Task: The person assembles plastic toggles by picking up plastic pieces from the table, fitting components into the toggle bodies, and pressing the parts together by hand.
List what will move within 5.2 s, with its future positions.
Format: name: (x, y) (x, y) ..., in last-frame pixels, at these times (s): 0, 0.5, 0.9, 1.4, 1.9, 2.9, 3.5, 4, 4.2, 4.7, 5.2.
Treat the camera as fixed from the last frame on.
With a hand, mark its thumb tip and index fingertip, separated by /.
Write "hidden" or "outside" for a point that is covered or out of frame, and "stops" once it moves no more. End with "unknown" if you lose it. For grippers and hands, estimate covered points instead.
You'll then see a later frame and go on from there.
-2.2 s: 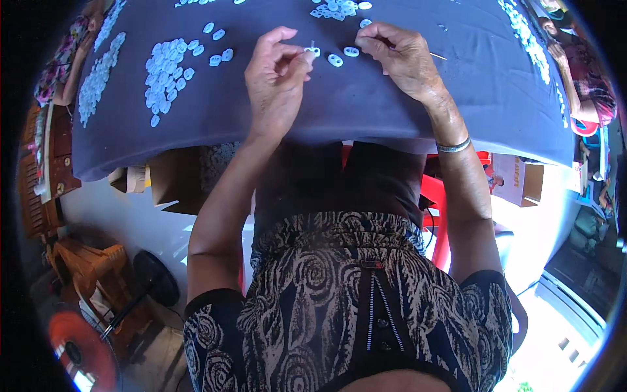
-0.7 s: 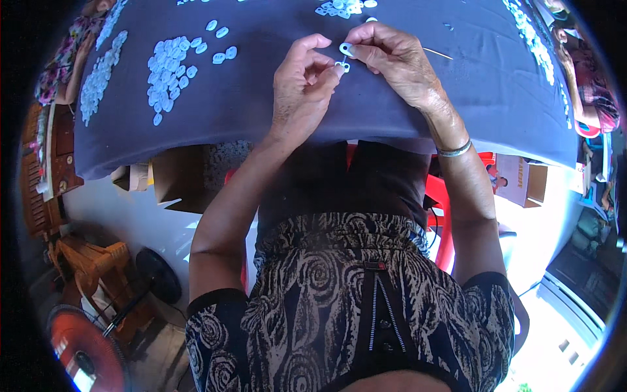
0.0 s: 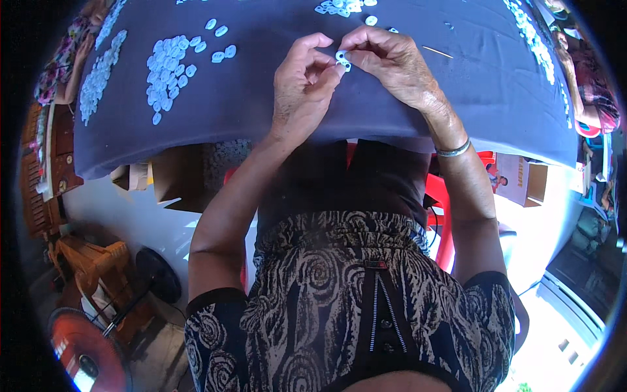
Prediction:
white oval toggle body: (342, 56) (343, 56) (345, 57) (346, 65) (342, 68) (322, 72) hidden hidden hidden hidden hidden
left hand: (341, 70)/(331, 41) (339, 67)/(331, 39) (337, 61)/(332, 37) (343, 66)/(339, 43) (321, 50)/(332, 35) (289, 38)/(327, 36) (218, 32)/(218, 28) (339, 50)/(340, 42) (320, 53)/(318, 45) (309, 39)/(316, 49) (323, 55)/(321, 51)
right hand: (351, 55)/(343, 50) (345, 70)/(342, 56) (348, 71)/(344, 54) (338, 85)/(342, 52) (330, 85)/(343, 66) (315, 85)/(326, 70) (326, 72)/(353, 69) (326, 82)/(339, 79) (317, 79)/(323, 79) (316, 88)/(323, 90) (393, 34)/(395, 28)

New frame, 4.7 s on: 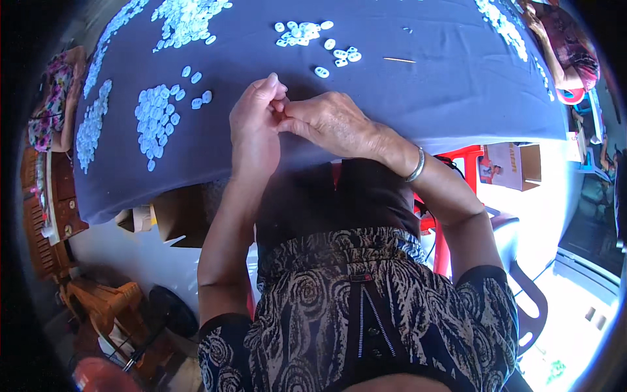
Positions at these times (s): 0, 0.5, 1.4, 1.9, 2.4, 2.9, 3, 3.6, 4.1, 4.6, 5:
small white toggle plunger: (341, 63) (341, 63) (341, 63) (309, 80) (298, 91) (293, 93) stops
left hand: (269, 79)/(278, 85) (287, 89)/(285, 85) (294, 91)/(293, 86) (298, 91)/(297, 79) (298, 91)/(293, 73) (294, 92)/(286, 72) (295, 93)/(288, 73) (291, 91)/(286, 73) stops
right hand: (285, 121)/(293, 121) (352, 52)/(353, 46) (342, 68)/(343, 59) (318, 78)/(320, 69) (309, 84)/(308, 79) (307, 88)/(304, 87) (307, 87)/(306, 88) (355, 29)/(353, 55) (397, 10)/(397, 52) (347, 44)/(348, 49) (333, 64)/(326, 56)

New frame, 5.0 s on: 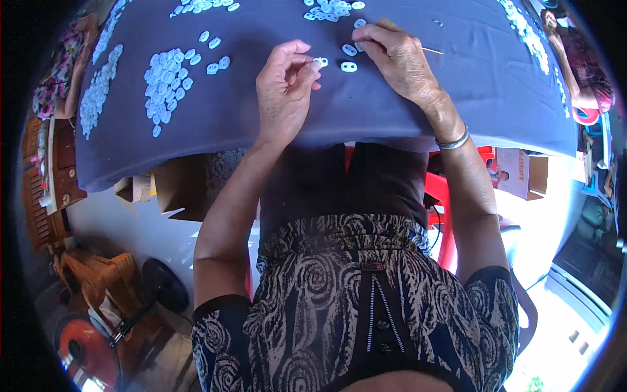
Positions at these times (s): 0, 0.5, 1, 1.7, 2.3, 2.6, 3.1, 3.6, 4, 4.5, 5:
small white toggle plunger: (321, 62) (322, 62) (327, 66) (337, 72) (338, 70) (329, 73) (330, 72) (336, 71) (338, 69) stops
white oval toggle body: (350, 50) (352, 50) (360, 50) (336, 58) (357, 46) (366, 49) (372, 49) (372, 49) (372, 49) hidden hidden
tiny metal spring: hidden hidden hidden hidden hidden (440, 24) (436, 23) (437, 23) (406, 31) (337, 60) (336, 62)
left hand: (316, 63)/(311, 46) (317, 64)/(312, 46) (323, 65)/(315, 47) (333, 73)/(326, 52) (336, 72)/(331, 51) (326, 74)/(320, 56) (325, 73)/(321, 53) (331, 72)/(326, 53) (333, 71)/(327, 50) stops
right hand: (363, 43)/(357, 35) (356, 53)/(350, 42) (365, 51)/(365, 44) (345, 56)/(340, 58) (360, 45)/(361, 42) (367, 49)/(376, 45) (444, 18)/(445, 18) (437, 24)/(444, 24) (402, 29)/(401, 32) (343, 55)/(338, 53) (339, 55)/(336, 55)

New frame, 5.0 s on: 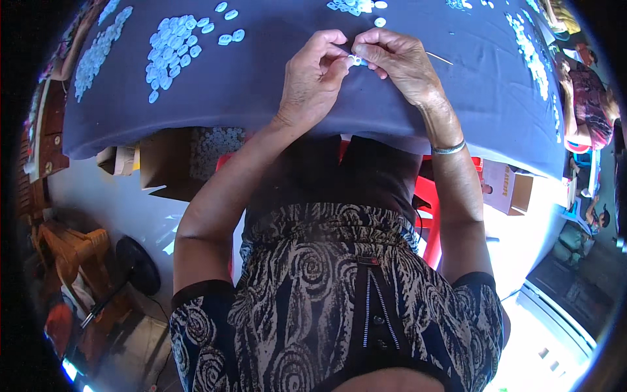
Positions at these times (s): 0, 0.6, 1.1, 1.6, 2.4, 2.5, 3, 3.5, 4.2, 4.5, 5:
small white toggle plunger: (354, 60) (347, 62) (346, 59) (338, 54) (339, 55) (339, 55) (340, 55) (356, 70) (356, 72) (355, 69) (354, 65)
white oval toggle body: (363, 62) (363, 62) (363, 62) (363, 62) (378, 54) (374, 61) (371, 53) (364, 49) (358, 58) stops
tiny metal spring: (354, 53) hidden hidden (340, 45) (342, 46) (342, 46) (342, 46) (359, 61) (359, 65) hidden hidden
left hand: (349, 61)/(345, 38) (345, 60)/(340, 40) (344, 58)/(335, 39) (332, 51)/(323, 33) (335, 54)/(327, 36) (334, 54)/(326, 36) (335, 54)/(328, 36) (351, 69)/(346, 46) (353, 71)/(347, 44) (351, 68)/(343, 42) (350, 62)/(346, 39)
right hand: (357, 47)/(353, 47) (351, 53)/(352, 53) (352, 48)/(350, 50) (385, 44)/(384, 40) (374, 59)/(371, 46) (376, 62)/(372, 47) (377, 57)/(377, 47) (369, 46)/(362, 45) (367, 56)/(359, 50) (360, 61)/(354, 55) (352, 73)/(353, 56)

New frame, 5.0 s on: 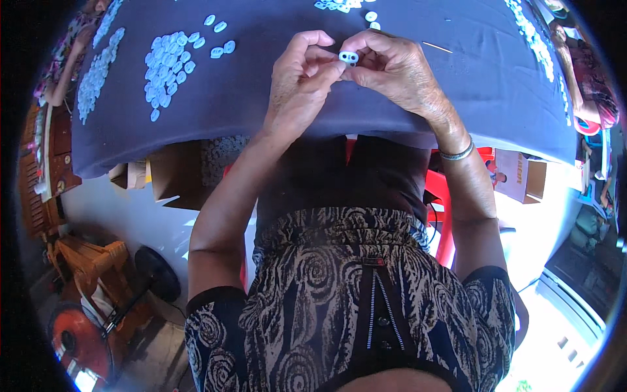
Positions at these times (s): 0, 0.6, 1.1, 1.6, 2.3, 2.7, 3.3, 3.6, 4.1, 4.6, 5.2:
white oval toggle body: (349, 57) (347, 63) (346, 64) (321, 83) hidden hidden hidden (227, 61) stops
bunch of small metal springs: hidden hidden hidden hidden outside outside outside (411, 5) stops
left hand: (343, 62)/(336, 38) (345, 64)/(339, 39) (336, 60)/(341, 44) (279, 52)/(345, 64) (321, 40)/(342, 50) (301, 42)/(298, 38) (237, 59)/(233, 50) (224, 61)/(216, 51) (219, 67)/(212, 57) (219, 68)/(215, 59) (211, 69)/(208, 60)
right hand: (346, 72)/(345, 55) (340, 75)/(346, 48) (335, 83)/(349, 59) (309, 100)/(320, 82) (319, 77)/(331, 65) (341, 56)/(351, 45) outside (407, 19)/(406, 6) (431, 22)/(428, 9) (425, 58)/(430, 34) (463, 24)/(442, 24)

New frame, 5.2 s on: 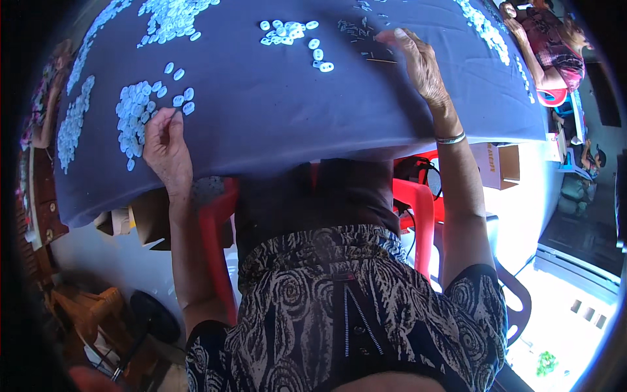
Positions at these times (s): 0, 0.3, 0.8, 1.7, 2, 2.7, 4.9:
small white toggle plunger: (316, 64) (316, 64) (316, 64) (316, 64) (314, 68) (294, 80) hidden
left hand: (175, 116)/(171, 108) (208, 101)/(207, 96) (285, 91)/(284, 84) (255, 77)/(270, 110) (261, 81)/(271, 104) (283, 90)/(276, 70) unknown
right hand: (402, 32)/(384, 36) (341, 55)/(340, 48) (325, 53)/(323, 45) (333, 57)/(333, 50) (316, 69)/(317, 56) (297, 71)/(295, 68) (375, 48)/(378, 44)

